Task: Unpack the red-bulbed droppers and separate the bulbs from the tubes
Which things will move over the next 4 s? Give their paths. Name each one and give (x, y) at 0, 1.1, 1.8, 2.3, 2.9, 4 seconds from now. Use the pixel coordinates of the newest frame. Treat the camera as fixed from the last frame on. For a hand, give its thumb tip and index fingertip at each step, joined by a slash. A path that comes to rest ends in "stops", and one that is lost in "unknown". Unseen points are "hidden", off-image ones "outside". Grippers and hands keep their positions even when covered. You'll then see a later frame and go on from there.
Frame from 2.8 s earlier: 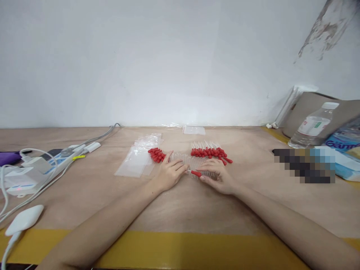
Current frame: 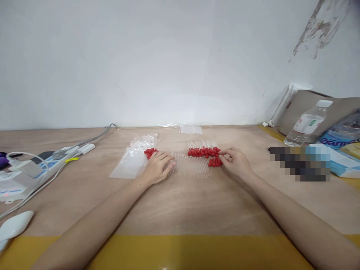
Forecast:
red dropper bulb: hidden (196, 169) (191, 175) (191, 175) (192, 177) (225, 154)
clear dropper tube: hidden (186, 168) (186, 174) (186, 174) (187, 175) (168, 155)
left hand: (174, 165)/(176, 159) (186, 172)/(190, 163) (187, 173)/(186, 174) (186, 173)/(184, 175) (186, 174)/(188, 174) (165, 158)/(170, 152)
right hand: (221, 155)/(218, 154) (202, 170)/(196, 167) (191, 173)/(189, 173) (193, 175)/(188, 173) (192, 176)/(185, 170) (222, 155)/(220, 149)

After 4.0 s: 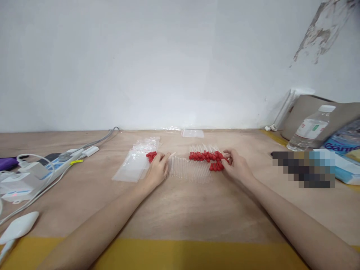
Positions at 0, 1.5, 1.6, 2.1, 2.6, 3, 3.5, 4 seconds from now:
red dropper bulb: hidden (197, 163) (192, 169) (192, 173) (192, 176) (192, 178) (192, 180) hidden
clear dropper tube: hidden (188, 161) (183, 169) (187, 173) (187, 176) (187, 178) (187, 179) (170, 161)
left hand: (166, 162)/(172, 156) (177, 167)/(183, 157) (180, 170)/(186, 162) (186, 174)/(190, 169) (186, 176)/(187, 177) (186, 177)/(187, 178) (187, 178)/(189, 178) (170, 164)/(172, 163)
right hand: (224, 160)/(222, 153) (203, 163)/(199, 161) (197, 169)/(193, 167) (192, 175)/(190, 172) (193, 179)/(189, 176) (197, 179)/(189, 177) (192, 181)/(188, 177) (211, 166)/(207, 159)

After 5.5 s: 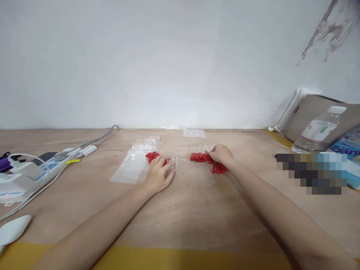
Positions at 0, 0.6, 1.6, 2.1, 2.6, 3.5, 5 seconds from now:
red dropper bulb: (209, 154) (198, 178) (194, 182) (196, 184) (218, 156) (223, 163) hidden
clear dropper tube: (206, 149) (191, 175) (189, 181) (190, 183) (182, 165) (182, 171) hidden
left hand: (173, 170)/(176, 165) (187, 176)/(192, 168) (187, 180)/(188, 183) (187, 182)/(188, 188) (177, 168)/(181, 165) (183, 175)/(185, 166) (186, 173)/(188, 171)
right hand: (210, 153)/(211, 158) (199, 176)/(198, 177) (196, 182)/(192, 179) (200, 186)/(193, 182) (217, 165)/(211, 157) (216, 162)/(218, 164) (200, 176)/(195, 173)

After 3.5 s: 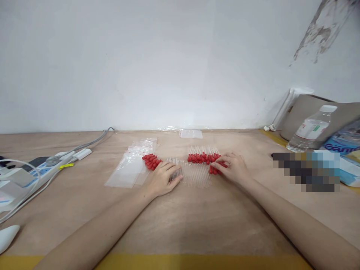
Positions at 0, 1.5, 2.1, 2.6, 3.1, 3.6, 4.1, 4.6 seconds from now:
red dropper bulb: hidden (192, 177) (190, 178) (192, 181) (216, 155) (229, 154) (224, 157) hidden
clear dropper tube: hidden (183, 175) (186, 178) (185, 179) (181, 172) (181, 165) (184, 168) hidden
left hand: (181, 176)/(182, 168) (183, 175)/(185, 173) (183, 176)/(187, 175) (184, 178)/(187, 177) (175, 173)/(179, 170) (174, 170)/(180, 168) (178, 176)/(187, 169) (187, 182)/(190, 171)
right hand: (213, 163)/(216, 164) (197, 178)/(193, 175) (190, 179)/(186, 177) (195, 181)/(187, 177) (214, 165)/(208, 159) (224, 155)/(226, 153) (220, 154)/(222, 156) (214, 155)/(216, 160)

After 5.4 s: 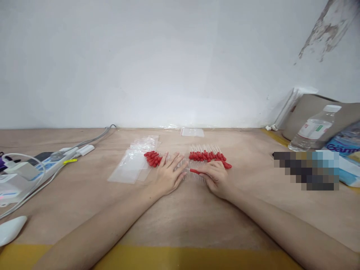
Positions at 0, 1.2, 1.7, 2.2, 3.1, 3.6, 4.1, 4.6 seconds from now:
red dropper bulb: (195, 171) (195, 182) (225, 150) (227, 157) hidden hidden hidden hidden
clear dropper tube: (186, 169) (190, 180) (182, 160) (184, 164) hidden hidden hidden hidden
red dropper bulb: hidden hidden hidden hidden (220, 155) (224, 154) (207, 155) (195, 176)
clear dropper tube: hidden hidden hidden hidden (216, 149) (219, 148) (199, 151) (190, 174)
left hand: (185, 172)/(188, 163) (187, 179)/(190, 180) (178, 166)/(184, 161) (182, 170)/(185, 173) (189, 178)/(193, 172) (189, 179)/(193, 172) (184, 170)/(187, 156) (190, 176)/(192, 175)
right hand: (203, 173)/(196, 170) (199, 182)/(190, 177) (227, 153)/(222, 149) (230, 157)/(231, 158) (220, 153)/(224, 158) (221, 151)/(225, 155) (210, 157)/(209, 155) (194, 178)/(191, 171)

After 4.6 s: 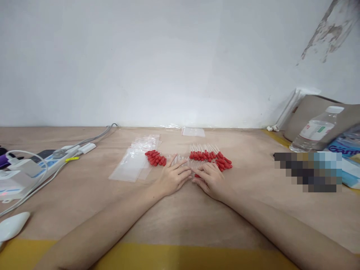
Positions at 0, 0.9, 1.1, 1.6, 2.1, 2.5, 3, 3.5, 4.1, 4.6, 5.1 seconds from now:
red dropper bulb: (196, 175) (196, 180) (197, 183) (232, 150) (230, 156) (229, 157) hidden hidden hidden hidden hidden
clear dropper tube: (191, 173) (191, 180) (192, 182) (180, 159) (184, 166) (186, 173) hidden hidden hidden hidden hidden
red dropper bulb: hidden hidden hidden hidden hidden hidden (220, 153) (221, 148) (203, 175) (196, 179) (197, 185)
clear dropper tube: hidden hidden hidden hidden hidden hidden (215, 147) (217, 139) (195, 173) (191, 178) (192, 184)
left hand: (190, 176)/(193, 174) (189, 181)/(192, 181) (189, 182)/(193, 182) (177, 164)/(182, 160) (184, 169)/(187, 169) (192, 186)/(193, 168) (190, 183)/(187, 161) (185, 180)/(180, 163) (192, 181)/(195, 168) (190, 180)/(193, 181) (188, 185)/(194, 183)
right hand: (195, 178)/(192, 171) (200, 183)/(192, 177) (202, 183)/(192, 178) (232, 154)/(229, 146) (231, 157)/(231, 157) (229, 154)/(227, 157) (217, 150)/(223, 154) (219, 144)/(221, 150) (200, 177)/(201, 178) (197, 181)/(196, 179) (202, 186)/(194, 182)

